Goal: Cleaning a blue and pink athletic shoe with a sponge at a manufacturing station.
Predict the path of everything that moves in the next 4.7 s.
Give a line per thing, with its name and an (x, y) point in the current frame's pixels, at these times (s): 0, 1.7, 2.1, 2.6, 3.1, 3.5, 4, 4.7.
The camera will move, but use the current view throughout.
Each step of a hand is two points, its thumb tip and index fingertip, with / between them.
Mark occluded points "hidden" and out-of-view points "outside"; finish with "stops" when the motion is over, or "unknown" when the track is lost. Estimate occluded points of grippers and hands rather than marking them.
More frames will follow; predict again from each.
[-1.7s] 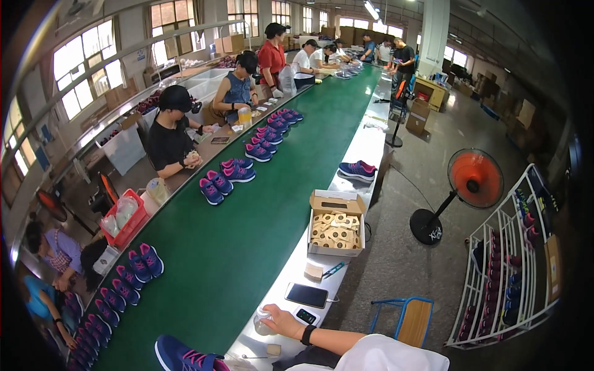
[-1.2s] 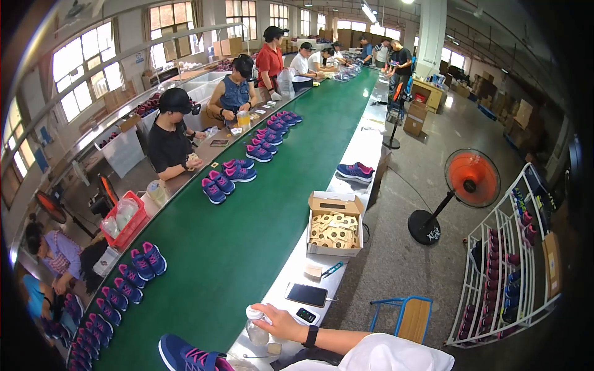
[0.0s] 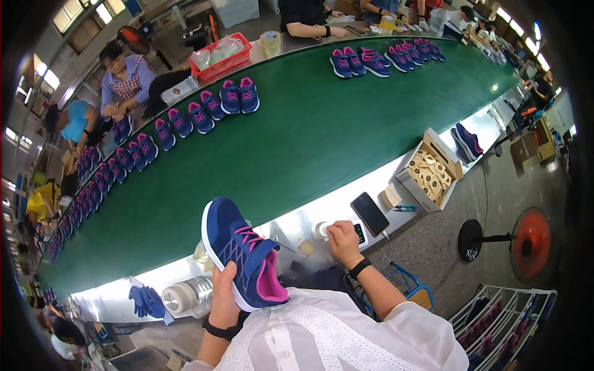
blue and pink athletic shoe: (241, 255) (246, 244) (249, 242) (239, 244) (228, 245) (234, 248) (243, 257) (231, 253)
small clear plastic bottle: (322, 231) (317, 209) (328, 201) (335, 211) (331, 219) stops
small white wiping cloth: hidden hidden hidden hidden hidden (318, 233) (268, 263) (267, 259)
left hand: (230, 261)/(234, 242) (235, 247)/(243, 231) (245, 244)/(250, 220) (238, 251)/(237, 219) (239, 261)/(225, 230) (250, 270)/(229, 232) (257, 276)/(237, 241) (254, 274)/(225, 242)
right hand: (329, 233)/(330, 229) (328, 199)/(317, 199) (335, 195)/(325, 195) (345, 201)/(349, 188) (346, 218)/(346, 213) (317, 231)/(317, 226) (282, 259)/(272, 258) (280, 254)/(271, 253)

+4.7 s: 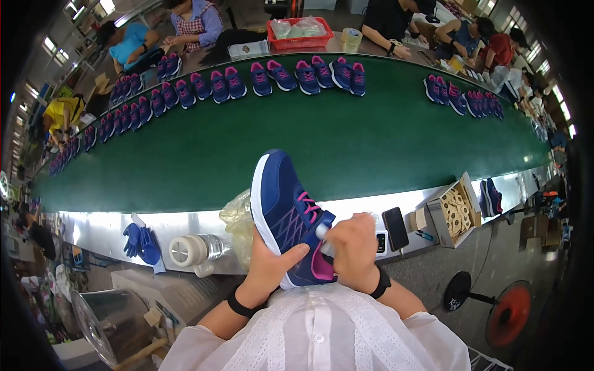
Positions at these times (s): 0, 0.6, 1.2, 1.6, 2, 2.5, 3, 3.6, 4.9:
blue and pink athletic shoe: (288, 219) (292, 213) (294, 209) (291, 210) (286, 208) (286, 207) (280, 203) (286, 212) (280, 211)
small white wiping cloth: (324, 235) (338, 217) (315, 232) (332, 210) (307, 229) (307, 227) (312, 226) (334, 200) (337, 230)
right hand: (336, 234)/(333, 230) (347, 219)/(348, 214) (333, 234)/(328, 230) (332, 231)/(326, 226) (324, 235)/(318, 227) (323, 234)/(320, 229) (326, 232)/(324, 227) (345, 210)/(345, 201) (339, 234)/(343, 225)

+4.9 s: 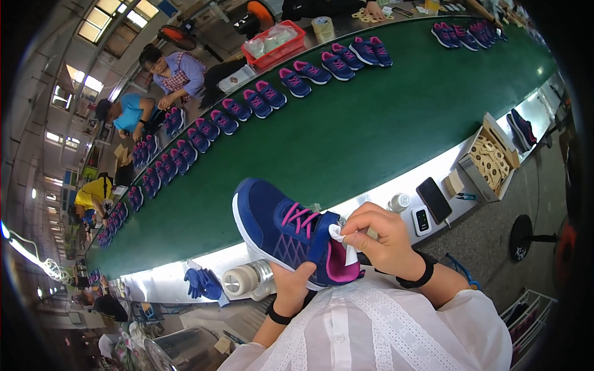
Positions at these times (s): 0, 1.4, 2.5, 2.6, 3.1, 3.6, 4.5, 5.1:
blue and pink athletic shoe: (291, 234) (306, 232) (293, 225) (292, 223) (281, 222) (279, 219) (295, 216) (310, 215)
small white wiping cloth: (342, 239) (358, 236) (337, 242) (317, 246) (329, 235) (332, 230) (335, 237) (337, 241)
left hand: (311, 262)/(290, 227) (288, 225)/(304, 212) (286, 226)/(282, 212) (290, 227)/(283, 211) (281, 229)/(265, 213) (283, 232)/(262, 218) (294, 222)/(310, 212) (304, 219)/(306, 201)
right hand: (345, 243)/(346, 234) (364, 239)/(364, 235) (347, 248)/(341, 243) (338, 254)/(327, 248) (348, 241)/(334, 236) (341, 239)/(335, 234) (326, 252)/(321, 244) (353, 247)/(343, 244)

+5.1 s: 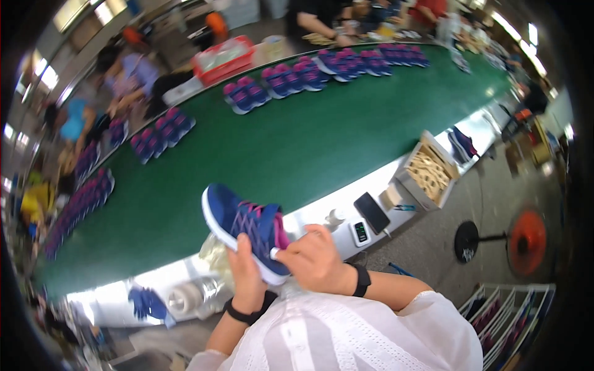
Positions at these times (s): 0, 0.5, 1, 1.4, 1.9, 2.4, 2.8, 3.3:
blue and pink athletic shoe: (246, 230) (220, 239) (218, 239) (217, 241) (216, 251) (228, 259) (232, 268) (222, 277)
small white wiping cloth: (275, 253) (285, 246) (273, 250) (272, 250) (304, 231) (354, 219) (335, 217) (340, 212)
left hand: (240, 234)/(241, 216) (222, 251)/(204, 234) (229, 257)/(200, 238) (228, 260)/(198, 241) (211, 260)/(201, 243) (208, 261)/(220, 243) (212, 270)/(223, 254) (211, 289)/(207, 274)
right hand: (292, 258)/(280, 255) (294, 253)/(290, 248) (282, 252)/(276, 253) (280, 249)/(277, 250) (310, 235)/(308, 231) (355, 211)/(349, 210) (341, 216)/(339, 213) (338, 218)/(339, 207)

